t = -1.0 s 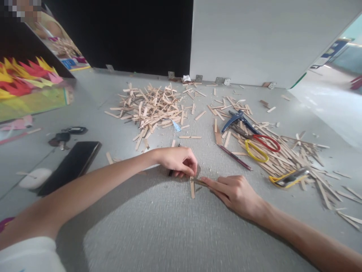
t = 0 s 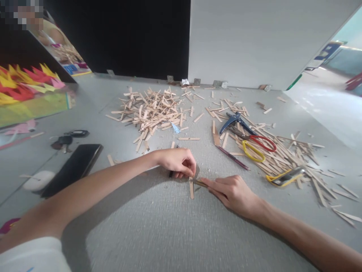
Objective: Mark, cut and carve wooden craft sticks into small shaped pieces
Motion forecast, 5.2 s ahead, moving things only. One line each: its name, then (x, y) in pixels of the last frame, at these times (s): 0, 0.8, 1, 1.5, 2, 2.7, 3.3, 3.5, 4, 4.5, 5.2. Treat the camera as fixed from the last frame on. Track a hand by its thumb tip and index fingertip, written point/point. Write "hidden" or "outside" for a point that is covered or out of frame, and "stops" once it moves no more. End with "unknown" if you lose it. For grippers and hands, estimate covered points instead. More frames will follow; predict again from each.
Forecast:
small wooden craft stick: (191, 187) (193, 186) (193, 186) (193, 186) (193, 186) (192, 185) (193, 186) (193, 186) (192, 184) (213, 171) (215, 177)
slim craft knife: (205, 185) (206, 182) (205, 184) (205, 185) (205, 185) (205, 190) (205, 185) (206, 185) (206, 184) (226, 170) (225, 171)
left hand: (195, 181)/(189, 180) (196, 180)/(189, 180) (196, 180)/(190, 180) (197, 181)/(190, 179) (196, 180)/(190, 179) (196, 180)/(190, 178) (196, 179)/(190, 179) (197, 180)/(190, 178) (199, 180)/(191, 177) (209, 165)/(208, 169) (208, 175)/(209, 179)
right hand: (209, 187)/(199, 182) (211, 182)/(199, 177) (211, 183)/(200, 179) (209, 185)/(199, 181) (210, 185)/(200, 180) (210, 190)/(201, 185) (211, 186)/(201, 181) (211, 187)/(200, 181) (214, 182)/(203, 178) (219, 170)/(221, 186) (217, 171)/(222, 187)

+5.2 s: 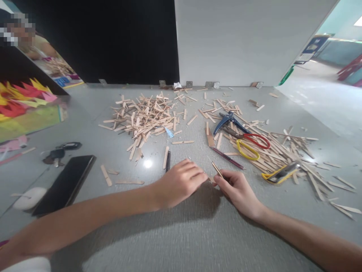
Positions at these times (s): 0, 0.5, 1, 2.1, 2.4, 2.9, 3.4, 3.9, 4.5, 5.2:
small wooden craft stick: (210, 180) (211, 181) hidden (208, 178) (208, 179) (206, 179) (197, 152) (197, 153) (199, 155) (201, 156)
slim craft knife: (219, 173) (215, 171) (216, 173) (217, 171) (216, 170) (214, 169) (223, 159) (214, 174) (212, 175) (210, 174)
left hand: (203, 178)/(205, 182) (205, 180)/(201, 182) (207, 182)/(202, 180) (204, 172)/(205, 179) (204, 176)/(206, 181) (198, 176)/(198, 182) (202, 162)/(199, 162) (199, 169)/(198, 157) (194, 170)/(200, 157) (194, 171)/(200, 157)
right hand: (210, 174)/(218, 189) (209, 176)/(220, 190) (209, 177)/(223, 190) (211, 176)/(220, 188) (211, 176)/(219, 188) (208, 174)/(217, 186) (222, 166)/(217, 152) (215, 177)/(204, 164) (214, 178)/(202, 166) (215, 181)/(203, 169)

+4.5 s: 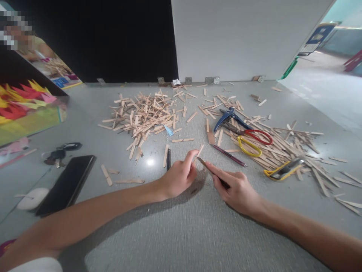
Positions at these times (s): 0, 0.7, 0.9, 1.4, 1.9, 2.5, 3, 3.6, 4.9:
left hand: (194, 168)/(200, 155) (194, 169)/(201, 155) (194, 169)/(200, 155) (197, 167)/(200, 154) (205, 162)/(199, 157) (202, 157)/(201, 155) (199, 159)/(203, 156) (196, 155)/(201, 149) (200, 155)/(197, 161)

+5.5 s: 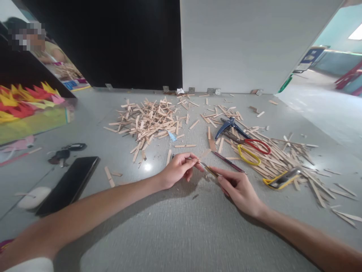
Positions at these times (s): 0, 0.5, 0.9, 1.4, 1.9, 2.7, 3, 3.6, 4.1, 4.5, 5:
slim craft knife: (213, 173) (217, 171) (219, 169) (219, 169) (219, 168) (219, 169) (218, 168) (219, 167) (213, 165) stops
left hand: (202, 161)/(197, 165) (197, 160)/(196, 166) (200, 160)/(193, 171) (197, 163)/(195, 171) (198, 158)/(196, 169) (200, 160)/(192, 171) (198, 161)/(195, 170) (195, 161)/(196, 166) (201, 161)/(198, 171) stops
right hand: (216, 176)/(206, 169) (217, 175)/(208, 166) (219, 174)/(212, 164) (218, 174)/(211, 165) (218, 173)/(212, 165) (216, 172)/(211, 165) (217, 173)/(212, 165) (218, 172)/(213, 165) (221, 174)/(211, 162) stops

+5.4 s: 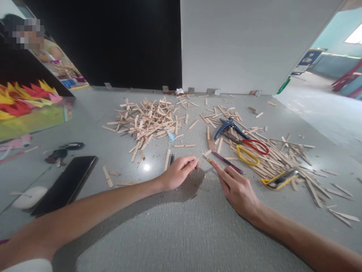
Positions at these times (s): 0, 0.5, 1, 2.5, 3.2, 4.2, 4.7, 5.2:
small wooden craft stick: (204, 156) (204, 155) (204, 155) (209, 173) (205, 177) (206, 177) (204, 155) (205, 157)
slim craft knife: (213, 164) (215, 160) (213, 162) (229, 172) (220, 174) (220, 176) (222, 171) (215, 174)
left hand: (200, 160)/(194, 172) (200, 160)/(194, 172) (199, 160)/(197, 171) (198, 173)/(192, 181) (206, 182)/(202, 182) (200, 179)/(201, 181) (199, 161)/(199, 171) (198, 162)/(198, 171)
right hand: (222, 174)/(210, 159) (223, 172)/(211, 158) (222, 173)/(211, 159) (221, 174)/(217, 166) (214, 179)/(221, 191) (214, 178)/(221, 191) (222, 175)/(213, 166) (221, 179)/(208, 167)

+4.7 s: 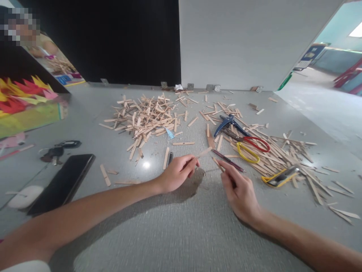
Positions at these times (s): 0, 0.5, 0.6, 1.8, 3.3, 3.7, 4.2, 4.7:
slim craft knife: (222, 168) (215, 171) (215, 172) stops
left hand: (199, 159)/(199, 169) (197, 159)/(198, 169) (196, 161)/(197, 170) (200, 163)/(198, 171) (198, 164)/(200, 162) (195, 162)/(202, 161) stops
right hand: (222, 173)/(212, 163) (221, 177)/(208, 165) (221, 177)/(208, 165) (214, 182)/(203, 165) (216, 183)/(206, 170) stops

